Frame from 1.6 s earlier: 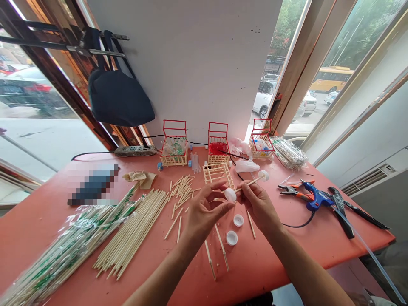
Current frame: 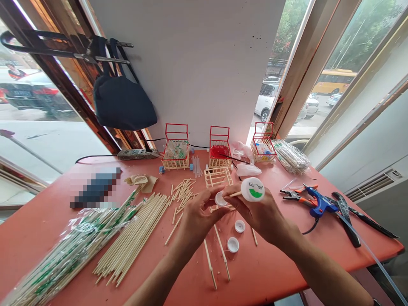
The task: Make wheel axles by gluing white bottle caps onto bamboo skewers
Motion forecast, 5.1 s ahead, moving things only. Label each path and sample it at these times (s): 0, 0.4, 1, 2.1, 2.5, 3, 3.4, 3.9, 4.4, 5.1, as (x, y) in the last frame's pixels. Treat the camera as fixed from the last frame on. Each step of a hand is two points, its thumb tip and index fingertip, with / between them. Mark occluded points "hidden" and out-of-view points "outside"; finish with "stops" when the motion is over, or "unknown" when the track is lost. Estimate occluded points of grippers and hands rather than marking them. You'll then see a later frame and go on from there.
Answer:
bamboo skewer axle with two white bottle caps: (237, 195) (235, 194) (235, 194) (244, 192) (243, 193) (243, 193) (243, 193) (244, 193) (243, 193) (245, 191)
left hand: (230, 206)/(227, 188) (227, 205)/(225, 192) (229, 206)/(226, 192) (232, 206)/(229, 202) (234, 208)/(229, 203) (234, 209)/(232, 204) (235, 209)/(232, 204) (234, 207)/(235, 198) (236, 209)/(235, 202) (226, 199)/(230, 195)
right hand: (227, 196)/(224, 200) (226, 195)/(225, 200) (227, 196)/(225, 201) (240, 190)/(238, 201) (240, 191)/(237, 203) (240, 191)/(236, 203) (240, 191)/(237, 204) (241, 191)/(238, 201) (240, 192)/(237, 202) (243, 190)/(237, 198)

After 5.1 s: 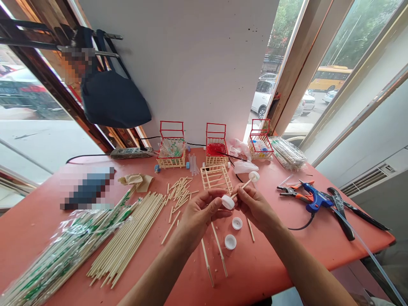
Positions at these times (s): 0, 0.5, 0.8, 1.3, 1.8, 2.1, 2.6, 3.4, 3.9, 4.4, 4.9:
bamboo skewer axle with two white bottle caps: (242, 189) (244, 189) (246, 189) (241, 191) (239, 192) (241, 191) (240, 230) (244, 196) (242, 192) stops
left hand: (222, 197)/(226, 193) (226, 200)/(227, 190) (227, 200)/(226, 188) (225, 203)/(225, 196) (227, 205)/(227, 200) (219, 198)/(227, 194) (225, 202)/(224, 183) (219, 197)/(222, 196) (229, 207)/(228, 201) (231, 206)/(227, 201) (225, 200)/(228, 196)
right hand: (239, 187)/(233, 195) (237, 189)/(231, 194) (238, 189)/(232, 194) (239, 188)/(233, 195) (237, 190)/(232, 198) (239, 190)/(234, 197) (242, 230)/(242, 244) (244, 195)/(240, 204) (240, 190)/(236, 197) stops

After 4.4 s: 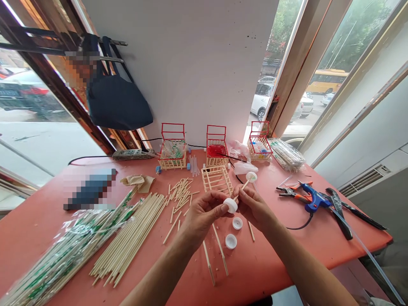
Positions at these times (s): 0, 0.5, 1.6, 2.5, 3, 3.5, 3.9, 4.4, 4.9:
left hand: (232, 204)/(228, 201) (226, 199)/(229, 196) (231, 205)/(228, 201) (231, 206)/(223, 189) (229, 205)/(221, 185) (225, 202)/(224, 195) stops
right hand: (240, 189)/(236, 197) (241, 188)/(236, 195) (240, 189)/(236, 196) (235, 190)/(228, 194) (236, 189)/(228, 192) (237, 189)/(229, 195) stops

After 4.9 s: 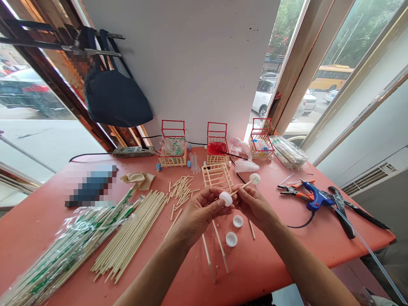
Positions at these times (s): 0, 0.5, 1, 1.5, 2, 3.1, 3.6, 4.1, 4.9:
left hand: (227, 199)/(224, 195) (225, 198)/(225, 193) (226, 200)/(225, 195) (226, 200)/(225, 195) (223, 196)/(227, 190) (224, 199)/(226, 192) (225, 201)/(223, 185) (229, 205)/(223, 186) (232, 206)/(227, 201)

